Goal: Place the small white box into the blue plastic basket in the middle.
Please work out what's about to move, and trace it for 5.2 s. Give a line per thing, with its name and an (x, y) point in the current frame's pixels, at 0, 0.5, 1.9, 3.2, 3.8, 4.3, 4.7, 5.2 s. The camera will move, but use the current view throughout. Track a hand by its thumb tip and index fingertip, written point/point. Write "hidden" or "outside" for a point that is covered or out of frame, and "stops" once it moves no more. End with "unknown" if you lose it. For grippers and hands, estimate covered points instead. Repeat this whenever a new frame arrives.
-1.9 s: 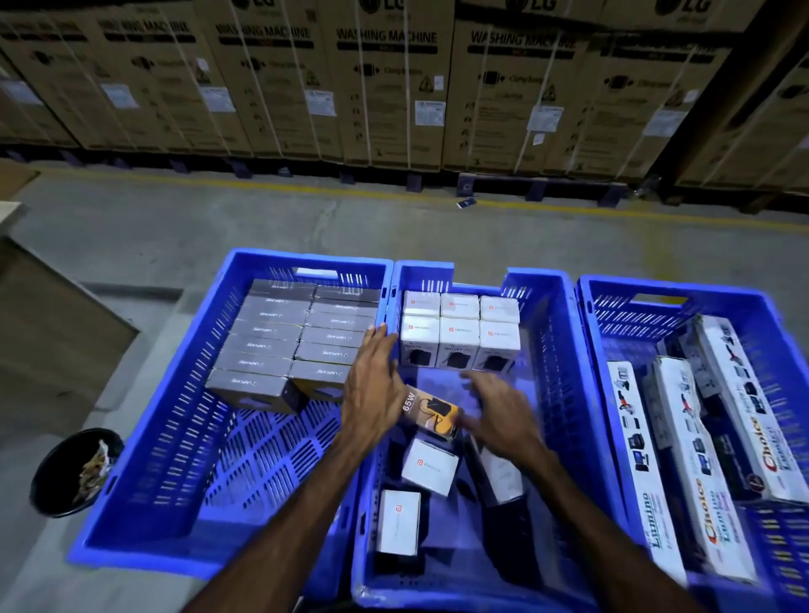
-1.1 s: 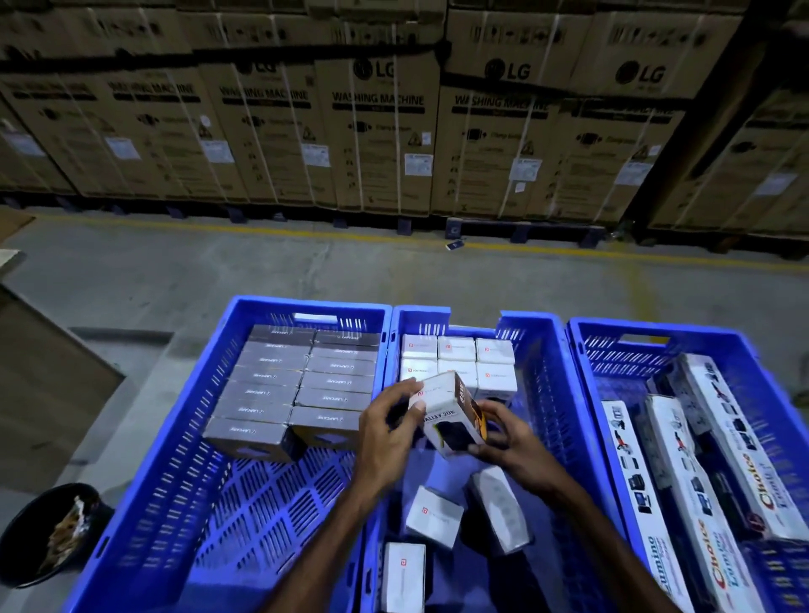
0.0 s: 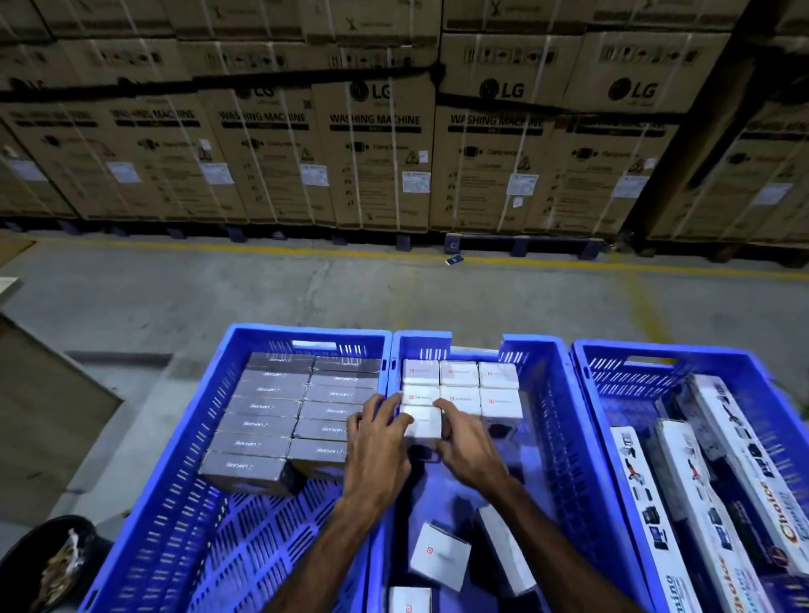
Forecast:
small white box: (440, 556) (440, 556) (460, 496) (462, 439) stops
small white box: (504, 551) (504, 551) (504, 551) (504, 551) (507, 541) (503, 489) (490, 481) (520, 453)
left hand: (394, 459)/(408, 431) (395, 446)/(406, 430) (454, 512)/(429, 451) (432, 505)/(437, 495) (434, 510)/(439, 501) (487, 532)/(450, 457) (485, 487)/(440, 440) (516, 471)/(515, 419)
right hand: (440, 445)/(432, 404) (425, 452)/(439, 428) (478, 456)/(460, 447) (473, 457)/(489, 438) (485, 532)/(509, 494) (524, 486)/(497, 503) (503, 513)/(503, 486) (581, 502)/(581, 492)

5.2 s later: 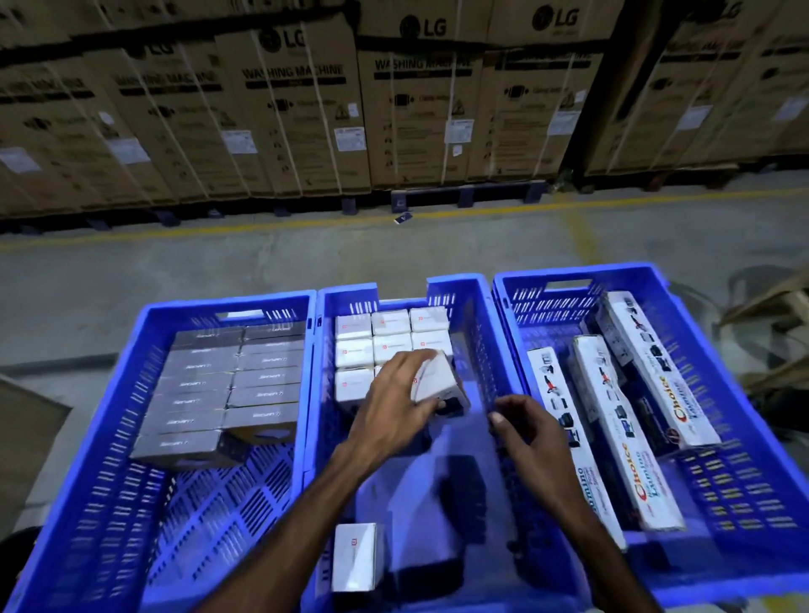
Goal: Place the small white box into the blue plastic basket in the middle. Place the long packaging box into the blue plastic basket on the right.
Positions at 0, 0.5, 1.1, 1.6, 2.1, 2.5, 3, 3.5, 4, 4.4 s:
small white box: (358, 557) (358, 557) (369, 569) (373, 580) (411, 512) (425, 478) (399, 444) (359, 415) (365, 421) (368, 426)
left hand: (436, 401)/(432, 353) (429, 391)/(437, 364) (412, 525)/(401, 462) (386, 571)/(381, 490) (401, 501)/(382, 512) (381, 468)/(389, 488) (397, 467)/(397, 416) (350, 433)/(346, 393) (346, 430)/(349, 404) (356, 436)/(358, 411)
right hand: (495, 418)/(493, 409) (510, 426)/(506, 420) (509, 416)/(504, 415) (508, 430)/(505, 428) (434, 574)/(430, 504) (429, 514)/(428, 460) (425, 478)/(417, 423) (484, 408)/(482, 381) (496, 416)/(493, 405) (491, 429)/(489, 418)

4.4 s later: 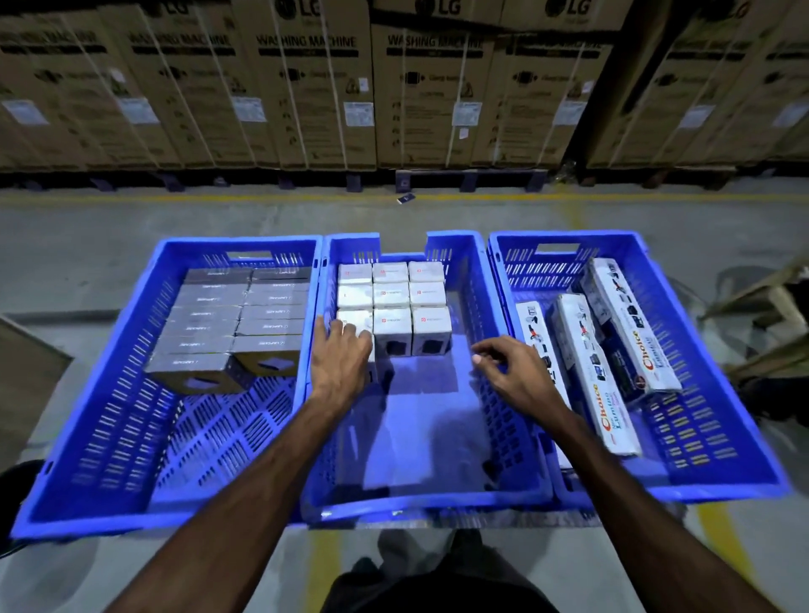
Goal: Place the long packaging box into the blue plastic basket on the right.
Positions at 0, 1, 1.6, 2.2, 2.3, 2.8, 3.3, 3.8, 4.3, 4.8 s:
long white Choice Lumino box: (593, 373) (595, 369) (599, 362) (603, 315) (603, 314) (599, 314) (617, 314) stops
long white Choice Lumino box: (542, 367) (535, 384) (522, 389) (528, 390) (528, 391) (527, 388) (529, 387) (543, 382) (564, 321) (552, 320)
left hand: (354, 362)/(357, 342) (560, 361)/(554, 350) (564, 362)/(553, 351) (564, 365)/(553, 364) (562, 366)/(552, 365) (563, 364)/(552, 366) (538, 364)/(545, 331) (530, 359)/(546, 331) (641, 396)/(573, 324) (631, 381)/(577, 332)
right hand: (476, 356)/(475, 348) (612, 413)/(618, 389) (593, 404)/(622, 371) (604, 356)/(627, 347) (605, 356)/(617, 332) (585, 352)/(607, 326) (541, 392)/(556, 354) (548, 385)/(571, 354) (575, 328)/(601, 309) (610, 335)/(604, 326)

